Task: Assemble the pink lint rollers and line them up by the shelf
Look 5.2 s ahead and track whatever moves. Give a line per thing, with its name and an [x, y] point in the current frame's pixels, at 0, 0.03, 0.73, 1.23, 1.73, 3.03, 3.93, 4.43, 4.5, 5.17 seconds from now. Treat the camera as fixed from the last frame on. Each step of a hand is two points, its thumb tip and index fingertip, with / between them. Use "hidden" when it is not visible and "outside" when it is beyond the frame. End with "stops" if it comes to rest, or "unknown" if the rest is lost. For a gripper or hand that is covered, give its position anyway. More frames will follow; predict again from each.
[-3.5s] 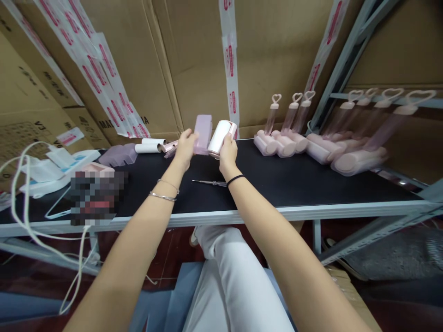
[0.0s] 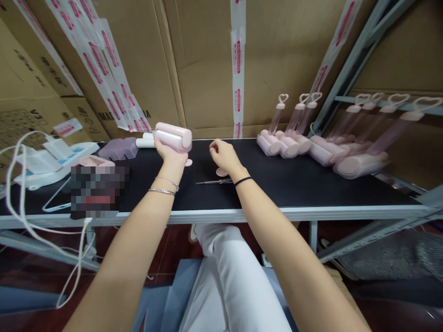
pink lint roller head with white roll: [174, 136] [171, 137] [171, 137] [187, 131] [193, 133] [201, 137] [204, 135] [312, 159] [317, 160] [322, 161]
translucent purple cover: [170, 144] [169, 144] [167, 144] [181, 137] [187, 138] [193, 139] [197, 137] [307, 163] [312, 164] [317, 166]
pink handle with heart loop: hidden hidden [223, 151] [220, 130] [243, 125] [238, 129] [245, 125] [332, 117] [344, 120] [347, 124]
left hand: [156, 133]/[170, 128] [154, 135]/[168, 128] [153, 136]/[167, 130] [165, 121]/[179, 121] [178, 120]/[188, 122] [197, 123]/[196, 126] [200, 123]/[201, 124] [201, 135]/[203, 138] [202, 136]/[203, 138] [192, 143]/[181, 138]
right hand: [213, 148]/[209, 149] [210, 151]/[206, 152] [227, 154]/[228, 152] [221, 135]/[224, 122] [243, 117]/[238, 120] [235, 121]/[243, 124] [212, 127]/[215, 132] [308, 147]/[317, 143] [314, 148]/[325, 143] [217, 168]/[214, 162]

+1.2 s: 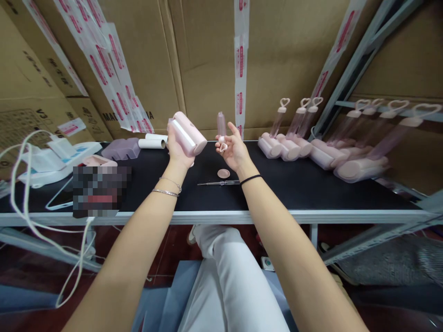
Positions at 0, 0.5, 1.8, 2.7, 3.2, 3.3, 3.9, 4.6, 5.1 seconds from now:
pink lint roller head with white roll: [189, 133] [195, 135] [203, 138] [207, 137] [313, 162] [317, 163] [322, 165] stops
translucent purple cover: [183, 138] [190, 140] [196, 140] [200, 139] [308, 166] [312, 167] [317, 169] stops
pink handle with heart loop: [221, 132] [245, 127] [240, 131] [246, 127] [332, 121] [344, 124] [347, 128] stops
round pink end cap: [224, 173] [224, 173] [224, 173] [224, 173] [224, 173] [224, 173] [221, 173] [223, 167] [240, 142]
white adhesive roll: [151, 144] [151, 144] [151, 144] [151, 144] [151, 144] [151, 144] [151, 144] [157, 146] [183, 108]
left hand: [168, 122]/[182, 122] [181, 121]/[191, 123] [200, 125]/[198, 128] [203, 125]/[203, 126] [203, 137]/[205, 139] [203, 138]/[205, 140] [194, 144]/[183, 140] [158, 153]/[155, 147] [191, 119]/[183, 104]
right hand: [223, 137]/[226, 124] [245, 120]/[240, 123] [237, 123]/[245, 127] [215, 129]/[216, 134] [308, 150]/[317, 147] [314, 152]/[325, 146] [218, 169]/[215, 164] [223, 169]/[220, 168] [238, 145]/[232, 147]

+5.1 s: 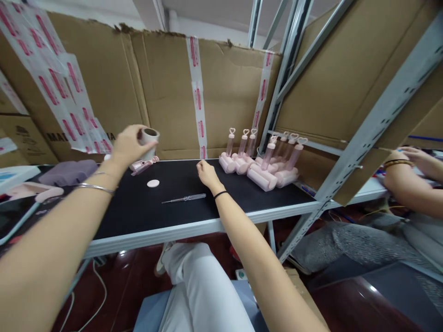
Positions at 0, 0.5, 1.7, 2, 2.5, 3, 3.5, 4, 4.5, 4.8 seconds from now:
round pink end cap: [153, 184] [153, 184] [190, 163] [189, 160] hidden hidden hidden hidden hidden hidden
white adhesive roll: [147, 137] [201, 167] [201, 162] [199, 161] [202, 158] [194, 168] [196, 168] stops
pink roller frame: [142, 164] [142, 164] [142, 164] [142, 164] [142, 164] [148, 164] [154, 165] [171, 167] [171, 167] [176, 162]
pink handle with heart loop: [145, 167] [145, 167] [145, 167] [145, 167] [145, 167] hidden hidden hidden hidden [136, 172]
left hand: [156, 144]/[149, 131] [208, 174]/[208, 160] [190, 159]/[191, 159] [188, 157]/[188, 153] [184, 162]/[176, 158] [154, 161]/[144, 156] [157, 173]/[148, 167] [165, 162]/[158, 167] unknown
right hand: [200, 164]/[196, 166] [204, 153]/[198, 156] [208, 153]/[215, 153] [207, 153]/[213, 156] [199, 162]/[207, 148] [191, 174]/[196, 153] [192, 173]/[198, 153] [195, 171]/[202, 152] stops

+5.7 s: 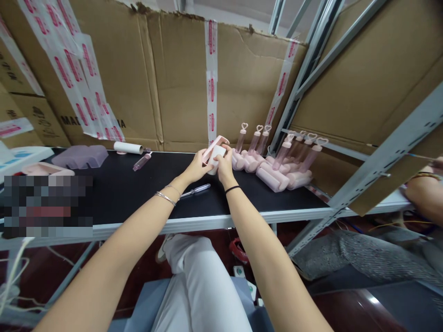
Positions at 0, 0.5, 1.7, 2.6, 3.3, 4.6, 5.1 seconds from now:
white adhesive roll: [216, 158] [218, 159] [224, 159] [224, 161] hidden [202, 165] [200, 165]
pink roller frame: [213, 149] [214, 149] [221, 151] [223, 153] hidden [206, 159] [204, 159]
pink handle with heart loop: [143, 161] [143, 161] [143, 161] [143, 161] [143, 161] [171, 140] [185, 136]
left hand: [211, 167]/[208, 150] [210, 169]/[209, 152] [211, 172]/[215, 156] [212, 174]/[216, 165] [223, 176]/[216, 150] [174, 146]/[177, 145] [190, 145]/[189, 142]
right hand: [216, 158]/[222, 147] [217, 152]/[230, 147] [229, 148]/[233, 146] [229, 149]/[230, 148] unknown

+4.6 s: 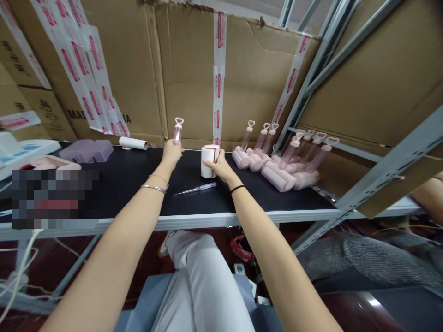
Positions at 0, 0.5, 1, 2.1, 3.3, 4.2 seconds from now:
white adhesive roll: [207, 162] [206, 162] [212, 162] [193, 154] [194, 156] [203, 157]
pink roller frame: [215, 155] [214, 155] [217, 157] [201, 151] [203, 154] [210, 154]
pink handle with heart loop: [177, 136] [192, 131] [233, 140] [226, 149] [224, 148] [230, 147]
left hand: [179, 142]/[182, 142] [196, 141]/[195, 138] [223, 160]/[219, 143] [197, 137]/[197, 142] [202, 142]/[197, 144] [203, 142]/[204, 146]
right hand: [202, 160]/[212, 151] [202, 159]/[207, 151] [220, 141]/[217, 139] [218, 146]/[224, 145] [216, 148]/[225, 145] [213, 148]/[217, 149]

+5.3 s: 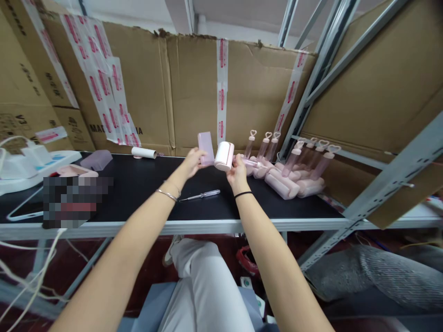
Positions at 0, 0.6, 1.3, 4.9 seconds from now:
white adhesive roll: [222, 156] [213, 167] [245, 178] [267, 189]
pink roller frame: [230, 157] [220, 163] [248, 171] [273, 185]
pink handle with heart loop: [248, 163] [242, 150] [265, 154] [281, 160]
translucent purple cover: [206, 148] [209, 168] [240, 180] [264, 192]
white adhesive roll: [144, 153] [144, 153] [144, 153] [209, 172]
left hand: [205, 151]/[202, 148] [219, 176]/[220, 163] [220, 179]/[218, 168] unknown
right hand: [237, 154]/[237, 157] [224, 157]/[226, 158] [241, 177]/[250, 174] [212, 179]/[213, 172]

